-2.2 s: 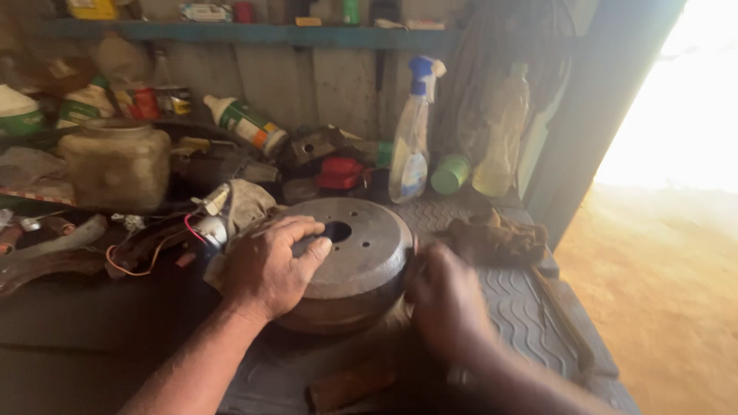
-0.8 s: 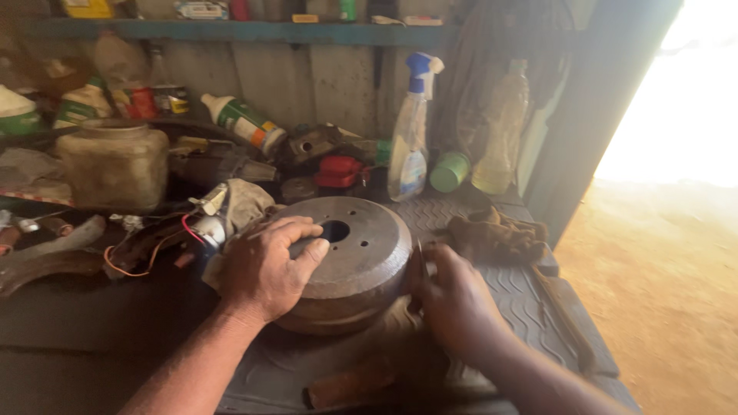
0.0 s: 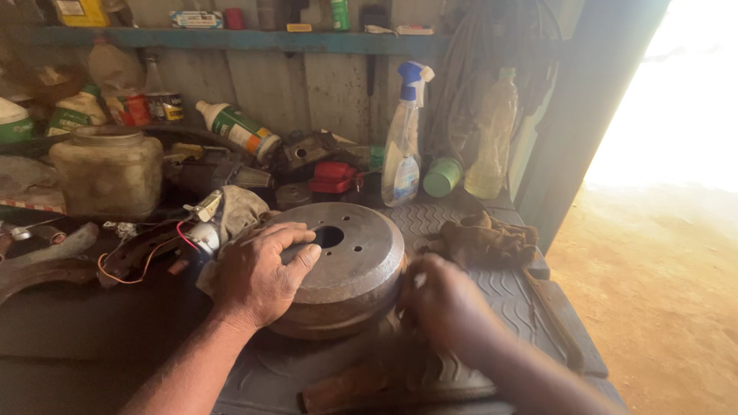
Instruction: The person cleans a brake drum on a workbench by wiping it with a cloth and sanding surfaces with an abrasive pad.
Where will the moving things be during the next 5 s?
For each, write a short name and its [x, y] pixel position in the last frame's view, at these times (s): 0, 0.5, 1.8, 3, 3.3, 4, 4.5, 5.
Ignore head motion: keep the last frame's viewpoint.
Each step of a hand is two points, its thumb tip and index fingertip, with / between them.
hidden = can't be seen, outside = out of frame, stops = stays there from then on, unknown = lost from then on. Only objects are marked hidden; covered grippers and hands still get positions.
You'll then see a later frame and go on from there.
thin metal scraper blade: [406, 269] hidden [404, 279] [403, 271] [401, 270] [454, 222] [429, 242] [405, 262]
left hand: [318, 248]/[308, 238] [317, 246]/[308, 234] [323, 246]/[311, 236] [323, 246]/[310, 236] [325, 248]/[315, 239] [350, 314]/[331, 234] [346, 255]/[306, 207] [335, 253]/[316, 231]
right hand: [412, 292]/[406, 279] [412, 280]/[402, 275] [392, 286]/[398, 269] [398, 266]/[397, 254] [390, 270]/[395, 260] [449, 241]/[438, 237] [408, 272]/[408, 261] [397, 269]/[399, 255]

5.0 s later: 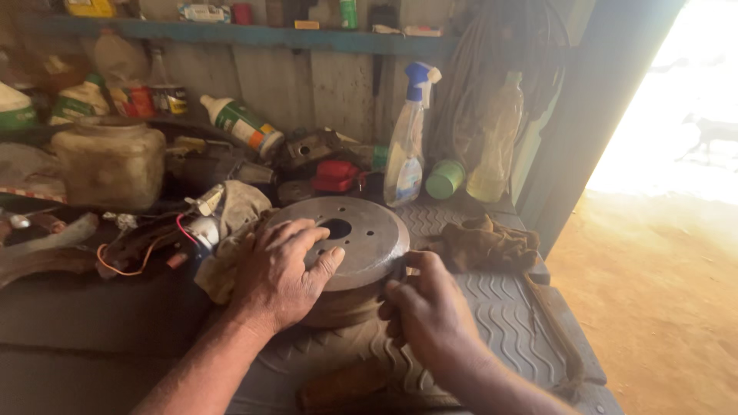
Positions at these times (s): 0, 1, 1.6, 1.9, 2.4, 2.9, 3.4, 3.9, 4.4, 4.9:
thin metal scraper blade: [408, 265] [382, 270] [385, 300] [360, 303] [360, 294] [360, 286] [372, 284] [385, 282] [399, 279] [399, 279]
reddish abrasive pad with green backing: hidden hidden hidden hidden hidden hidden hidden hidden [440, 249] [417, 287]
left hand: [339, 253]/[320, 230] [347, 260]/[335, 236] [344, 256]/[332, 234] [346, 265]/[328, 245] [340, 263]/[328, 242] [343, 262]/[330, 242] [342, 264]/[329, 243] [337, 267]/[323, 243] [312, 247]/[294, 228] [311, 251]/[295, 235]
right hand: [400, 272]/[403, 258] [402, 274]/[404, 259] [394, 272]/[398, 259] [401, 274]/[403, 269] [401, 258]/[398, 256] [410, 264]/[404, 255] [396, 278]/[398, 269] [442, 237]/[437, 225] [461, 261]/[448, 251] [430, 291]/[414, 269]

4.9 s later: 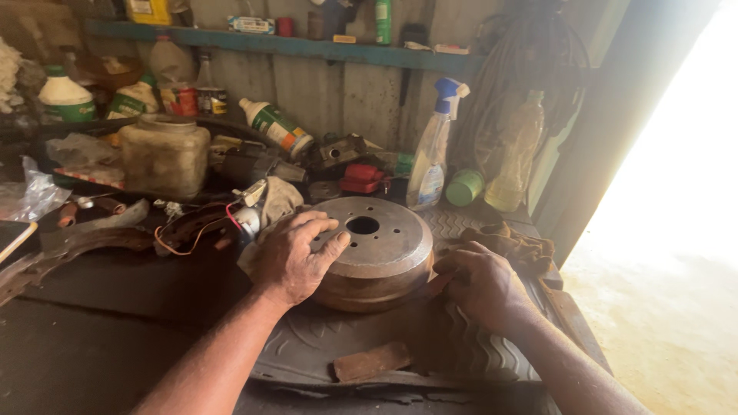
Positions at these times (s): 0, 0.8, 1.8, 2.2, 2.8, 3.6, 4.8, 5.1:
reddish abrasive pad with green backing: [442, 280] [416, 283] [379, 291] [359, 296] [356, 299] [347, 300] [397, 283] [372, 289]
right hand: [454, 285]/[439, 263] [434, 282]/[433, 275] [397, 298]/[387, 295] [379, 301]/[372, 297] [382, 305]/[357, 293] [381, 302]/[366, 298] [408, 283]/[391, 279] [400, 291]/[397, 290]

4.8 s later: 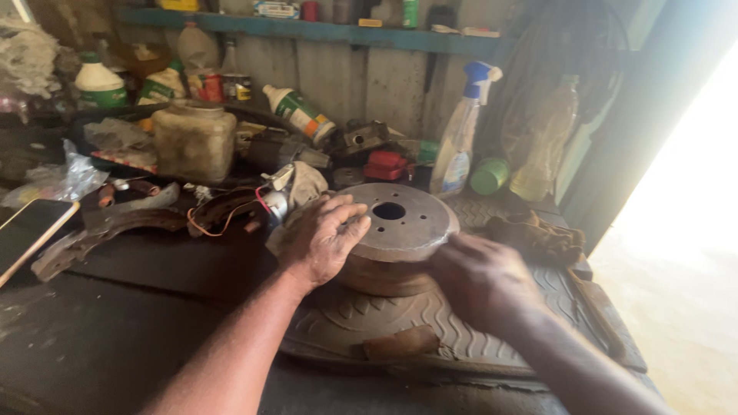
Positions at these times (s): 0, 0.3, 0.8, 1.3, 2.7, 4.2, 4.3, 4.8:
reddish abrasive pad with green backing: [422, 270] [396, 276] [410, 275] [449, 261] [448, 264] [416, 270] [377, 277] [361, 273]
left hand: [368, 223]/[362, 210] [364, 224]/[357, 212] [368, 221]/[363, 209] [366, 222]/[363, 208] [366, 225]/[362, 211] [355, 215]/[345, 203] [353, 209]/[346, 196] [338, 198]/[339, 192]
right hand: [433, 270]/[416, 265] [425, 278]/[421, 277] [438, 275]/[431, 271] [454, 261]/[455, 260] [463, 260]/[465, 261] [431, 274]/[432, 271] [400, 289]/[399, 280] [376, 292]/[388, 284]

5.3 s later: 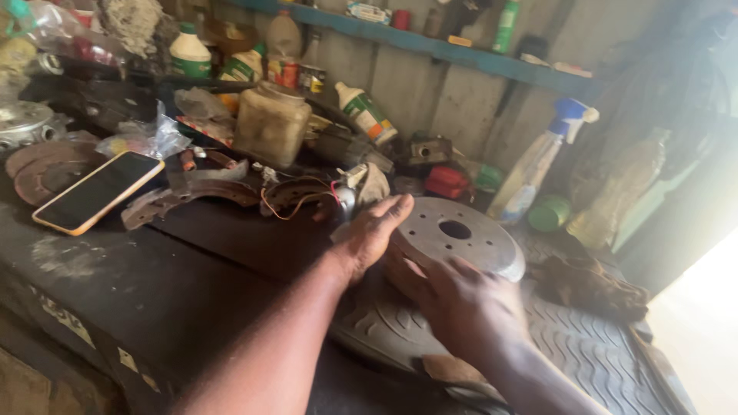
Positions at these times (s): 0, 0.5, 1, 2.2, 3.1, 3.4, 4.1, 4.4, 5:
reddish abrasive pad with green backing: [414, 270] [410, 281] [414, 278] [455, 315] [427, 284] [407, 263] [491, 313] [528, 331] [613, 373]
worn brown sandpaper piece: [452, 369] [452, 369] [452, 369] [452, 369] [429, 358] [411, 357] [415, 346] stops
left hand: [408, 196]/[411, 196] [403, 194]/[412, 202] [413, 196]/[410, 199] [415, 204]/[409, 203] [414, 204]/[413, 205] [411, 206]/[412, 207] [418, 231]/[406, 206] [416, 223]/[404, 203] [412, 210]/[397, 198]
right hand: [421, 291]/[421, 274] [438, 298]/[404, 270] [435, 331]/[434, 296] [442, 322]/[456, 309] [440, 328]/[427, 284] [411, 294]/[404, 278] [477, 324]/[485, 319] [556, 295]/[562, 293] [585, 285]/[597, 295]

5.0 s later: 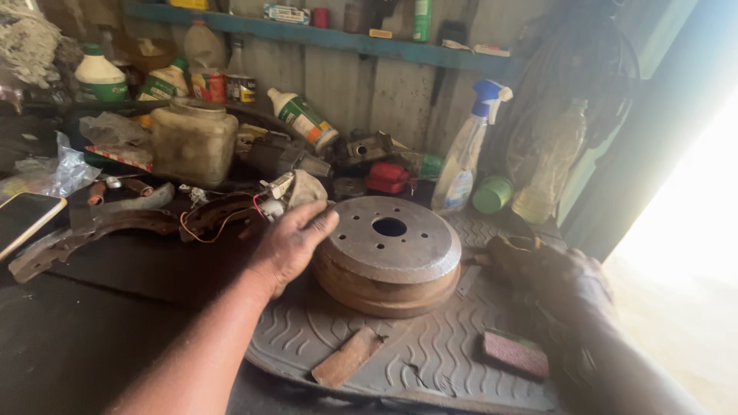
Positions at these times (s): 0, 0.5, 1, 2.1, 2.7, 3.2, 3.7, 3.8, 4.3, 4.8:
dirty brown cloth: [522, 256] [444, 221] [468, 257] [263, 282] [412, 302] [370, 304] [417, 210] [347, 205] [286, 205] [287, 203]
thin metal scraper blade: hidden hidden hidden [469, 330] [469, 330] [469, 330] [469, 330] [469, 330] [476, 324] [481, 313]
worn brown sandpaper piece: [348, 356] [348, 356] [348, 356] [288, 360] [284, 356] stops
left hand: [335, 215]/[325, 203] [353, 256]/[338, 205] [367, 261]/[341, 207] [284, 191]/[320, 214] [308, 199]/[322, 201] [322, 214]/[327, 209] [358, 232]/[349, 155] [374, 235]/[367, 172] [297, 194]/[284, 180] [299, 197]/[288, 185]
right hand: [514, 262]/[527, 268] [443, 209]/[444, 202] [469, 269]/[465, 272] [287, 315]/[277, 293] [428, 338]/[402, 320] [385, 367]/[357, 345] [452, 189]/[429, 176] [407, 213]/[394, 189] [478, 349]/[481, 295] [497, 288]/[496, 280]

